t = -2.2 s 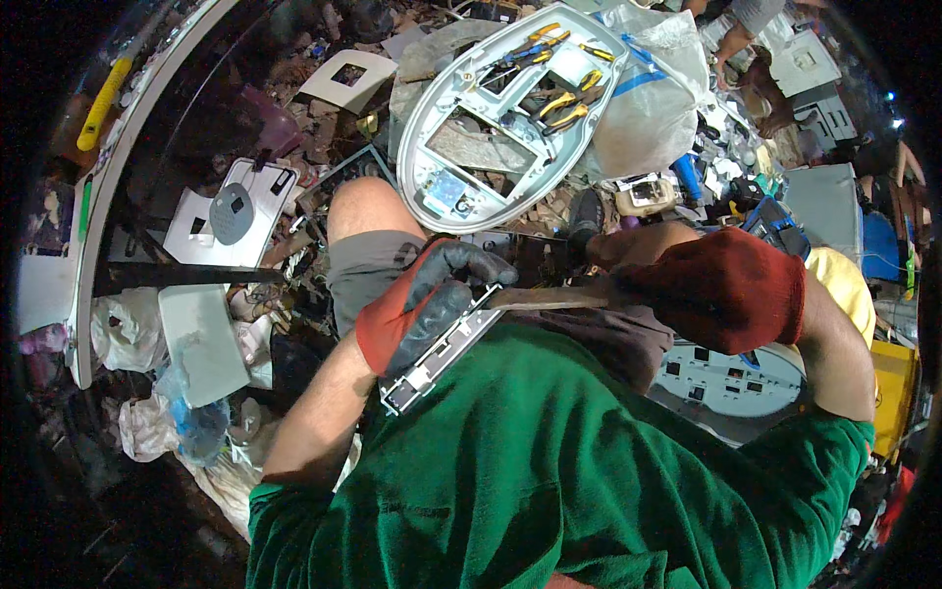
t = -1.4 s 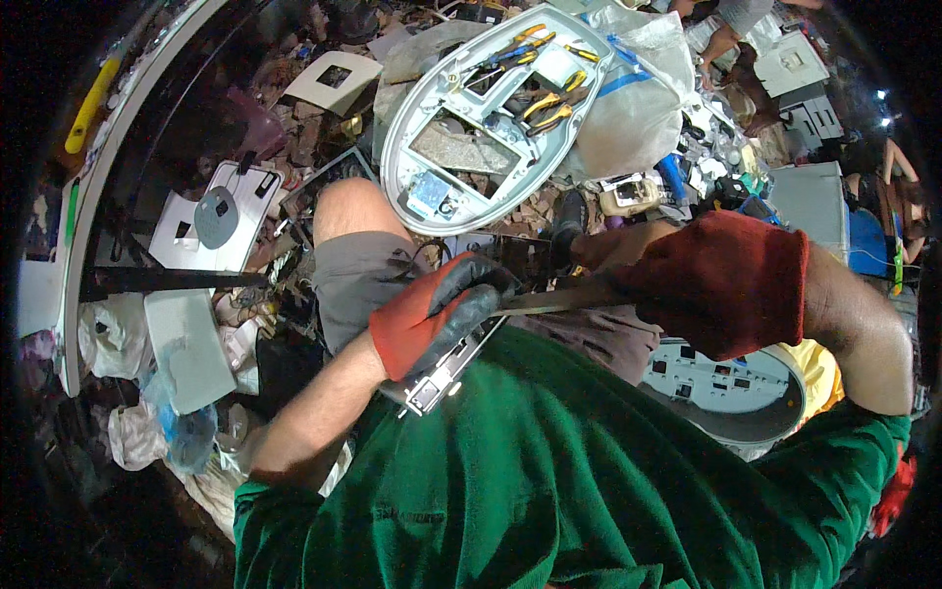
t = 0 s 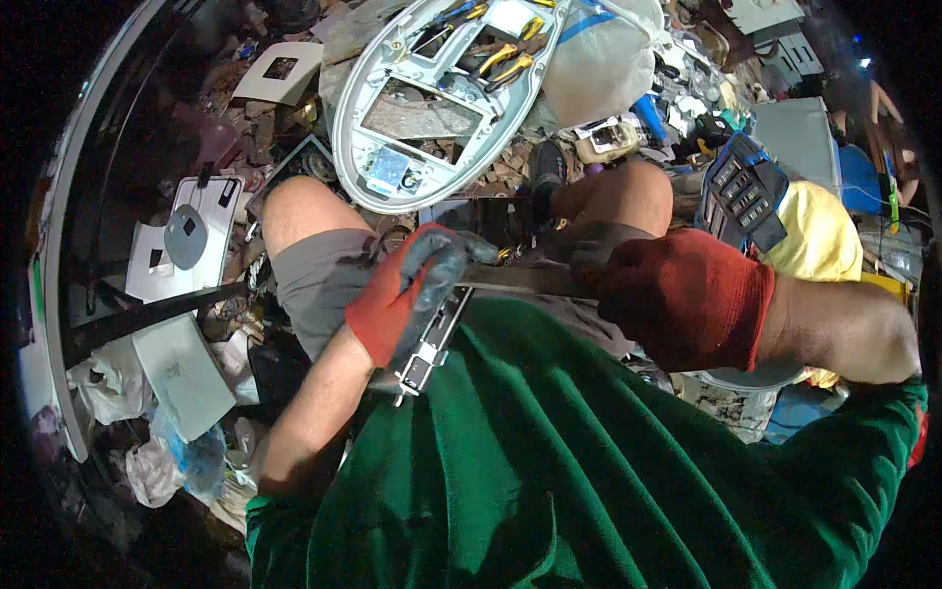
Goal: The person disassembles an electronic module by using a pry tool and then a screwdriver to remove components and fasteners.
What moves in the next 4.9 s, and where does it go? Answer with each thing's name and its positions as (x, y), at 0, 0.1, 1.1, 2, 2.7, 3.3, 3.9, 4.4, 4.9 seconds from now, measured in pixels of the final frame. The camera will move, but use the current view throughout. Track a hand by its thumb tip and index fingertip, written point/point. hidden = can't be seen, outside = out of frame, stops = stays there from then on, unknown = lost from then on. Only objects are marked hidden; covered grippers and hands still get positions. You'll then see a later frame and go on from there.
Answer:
LCD display module in metal frame: (434, 339) (432, 340) (431, 346) (464, 357) (453, 352) (446, 352) (465, 357) stops
flat metal pry blade: (523, 280) (524, 281) (528, 301) (553, 300) (539, 315) (541, 313) (546, 316) (544, 314) (546, 329)
left hand: (455, 268)/(461, 229) (444, 267)/(451, 229) (442, 268)/(472, 250) (495, 275)/(508, 251) (489, 274)/(501, 247) (479, 288)/(494, 247) (497, 272)/(513, 251) stops
right hand: (635, 332)/(615, 300) (636, 337)/(610, 305) (672, 335)/(626, 298) (652, 322)/(651, 296) (636, 368)/(604, 326) (666, 366)/(628, 329) (658, 338)/(650, 319) (645, 346)/(631, 320) (640, 378)/(608, 336)

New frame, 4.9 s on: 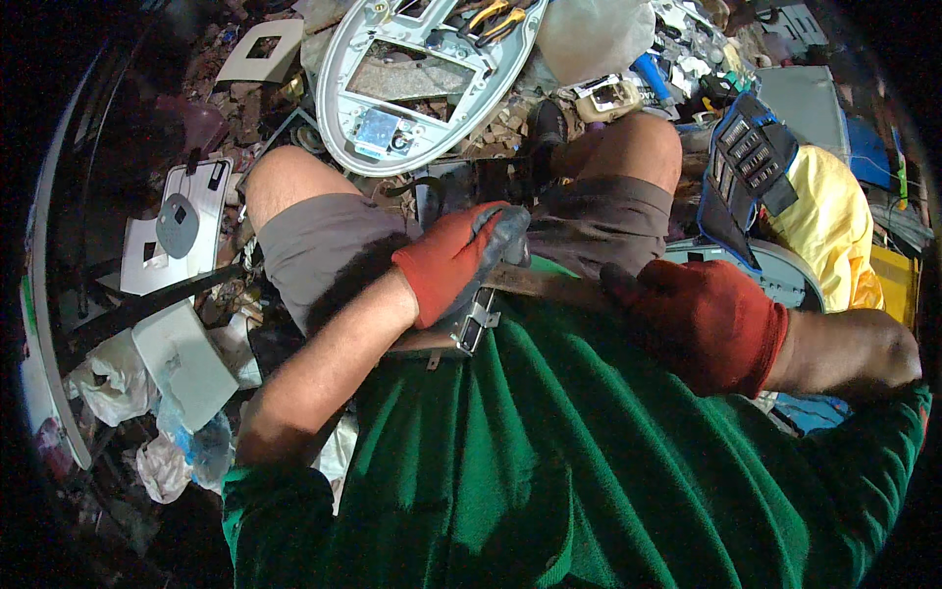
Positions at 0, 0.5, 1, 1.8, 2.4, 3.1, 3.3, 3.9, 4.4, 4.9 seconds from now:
LCD display module in metal frame: (468, 321) (449, 314) (397, 291) (332, 235) (326, 220) (333, 245) (334, 258) (321, 269) (326, 253) (342, 223)
flat metal pry blade: (552, 289) (553, 264) (576, 167) (498, 125) (472, 112) (467, 110) (469, 118) (446, 129) (443, 114) (480, 91)
left hand: (501, 232)/(514, 211) (474, 232)/(492, 194) (384, 246)/(402, 196) (284, 179)/(313, 157) (295, 182)/(318, 170) (313, 167)/(342, 156) (321, 170)/(353, 157) (294, 220)/(330, 192) (292, 234)/(335, 209) (285, 200)/(330, 175)
right hand: (656, 342)/(621, 295) (686, 309)/(649, 266) (597, 252)/(589, 195) (505, 192)/(476, 144) (479, 208)/(456, 151) (490, 224)/(454, 151) (491, 239)/(460, 152) (468, 240)/(431, 160) (461, 227)/(429, 169) (479, 206)/(450, 138)

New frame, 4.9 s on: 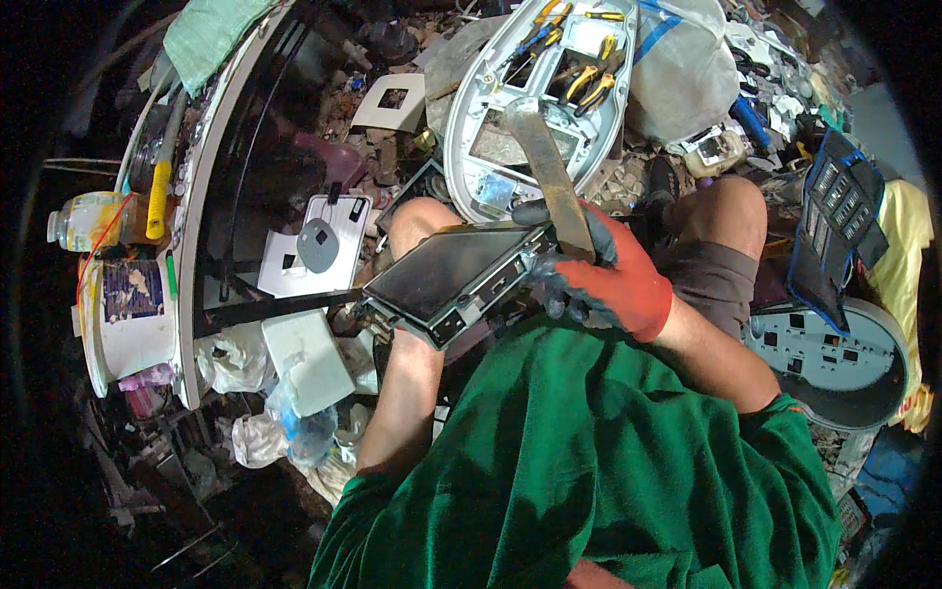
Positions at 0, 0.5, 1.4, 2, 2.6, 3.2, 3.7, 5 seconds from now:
LCD display module in metal frame: (456, 277) (472, 270) (462, 296) (471, 300) (456, 274) (440, 284) (434, 270) (443, 273)
flat metal pry blade: (552, 180) (582, 190) (540, 193) (540, 176) (562, 201) (535, 204) (559, 206) (557, 274)
left hand: (413, 250)/(451, 234) (396, 258)/(422, 227) (407, 296)/(428, 277) (400, 314)/(422, 291) (388, 298)/(410, 272) (376, 297)/(398, 267) (341, 286)/(361, 249) (338, 280)/(360, 236)
right hand: (553, 274)/(534, 218) (586, 250)/(561, 208) (555, 248)/(531, 207) (556, 242)/(537, 202) (567, 251)/(561, 202) (526, 219)/(516, 205) (553, 230)/(539, 202) (610, 283)/(582, 264)

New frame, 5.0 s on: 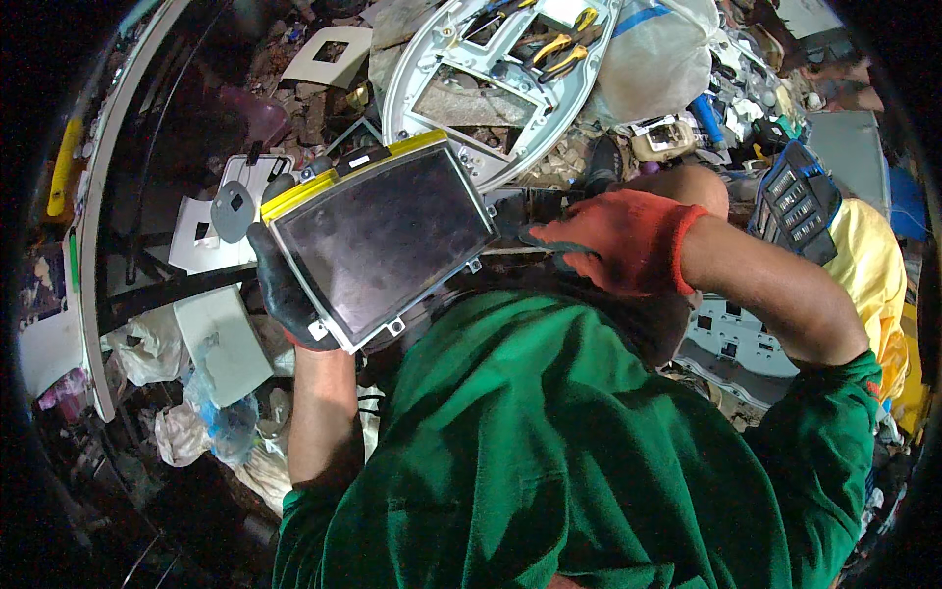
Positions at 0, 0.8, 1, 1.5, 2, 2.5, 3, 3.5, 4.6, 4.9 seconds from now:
LCD display module in metal frame: (383, 240) (338, 236) (345, 231) (342, 227) (335, 245) (308, 253) (297, 248) (302, 247) (301, 231) (317, 229)
flat metal pry blade: (515, 249) (457, 239) (466, 237) (461, 233) (425, 284) (401, 285) (387, 282) (393, 279) (386, 281) (401, 273)
left hand: (257, 247)/(286, 192) (243, 245)/(264, 201) (245, 245)/(269, 200) (240, 250)/(268, 209) (229, 250)/(257, 197) (206, 255)/(238, 195) (200, 229)/(228, 187) (204, 220)/(240, 181) (224, 196)/(243, 175) (247, 188)/(256, 165)
right hand: (576, 264)/(543, 240) (499, 261)/(478, 229) (504, 262)/(483, 226) (509, 262)/(483, 222) (491, 294)/(450, 264) (468, 284)/(418, 260) (457, 284)/(410, 259) (458, 281)/(413, 257) (443, 304)/(408, 268) (462, 283)/(413, 258)

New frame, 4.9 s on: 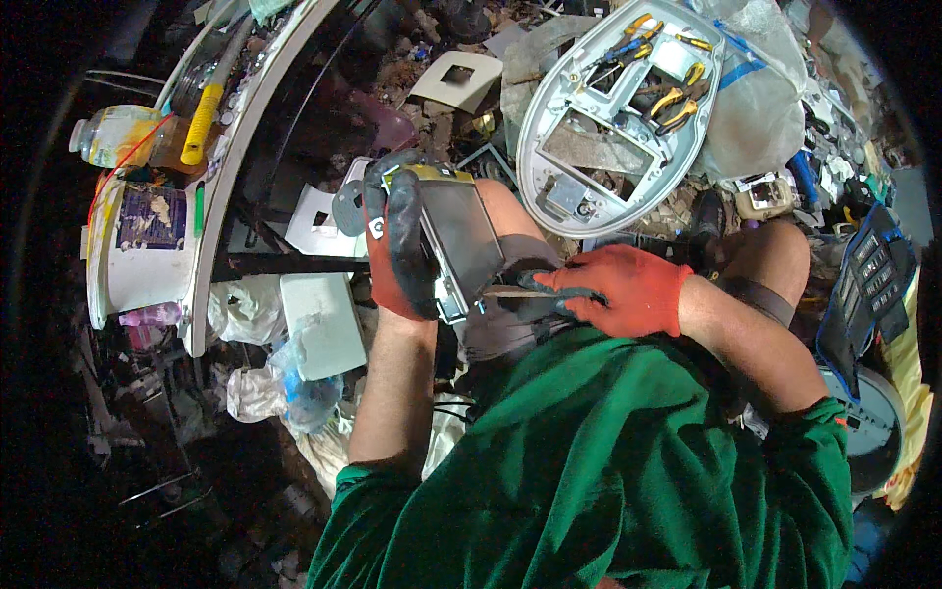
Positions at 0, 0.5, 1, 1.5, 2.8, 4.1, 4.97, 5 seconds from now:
LCD display module in metal frame: (459, 239) (454, 234) (456, 230) (468, 233) (471, 234) (457, 237) (516, 242) (512, 235)
flat metal pry blade: (524, 292) (513, 292) (527, 284) (535, 292) (540, 306) (619, 179) (671, 89) (667, 90)
left hand: (403, 191)/(408, 172) (402, 186)/(402, 161) (395, 174)/(398, 154) (423, 169)/(423, 151) (448, 160)/(446, 148) (383, 202)/(405, 170) (426, 190)/(470, 163) (429, 178)/(469, 153)
right hand: (575, 310)/(537, 281) (563, 321)/(536, 283) (576, 312)/(548, 274) (598, 317)/(559, 278) (590, 347)/(561, 300) (635, 227)/(637, 192) (660, 121)/(677, 93) (658, 122)/(675, 95)

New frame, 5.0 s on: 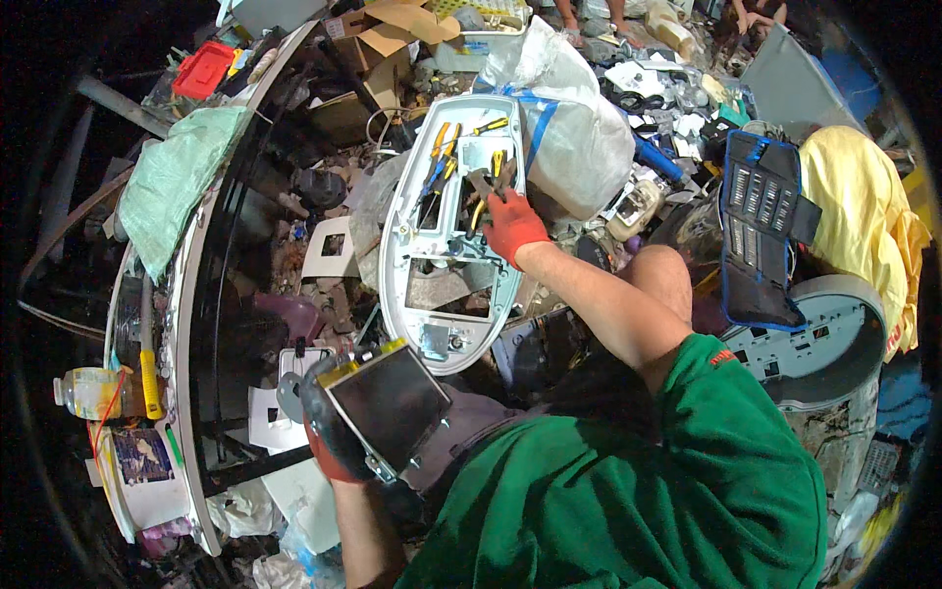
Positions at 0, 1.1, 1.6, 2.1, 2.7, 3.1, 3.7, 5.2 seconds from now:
LCD display module in metal frame: (387, 408) (424, 303) (434, 277) (448, 272) (435, 267) (427, 267) (463, 256) (448, 261)
flat metal pry blade: (484, 191) (508, 217) stops
left hand: (312, 394)/(333, 360) (450, 268)/(454, 213) (419, 307)/(396, 269) (461, 305)/(405, 274) (453, 275)/(394, 251) (450, 275)/(393, 246) (429, 248)/(398, 227) (411, 261)/(374, 237)
right hand: (491, 224)/(496, 189) (452, 295)/(457, 241) (465, 282)/(467, 243) (464, 291)/(464, 245) (482, 265)/(484, 221) (560, 179)/(559, 162) (749, 193)/(736, 168) (601, 329)/(615, 327)

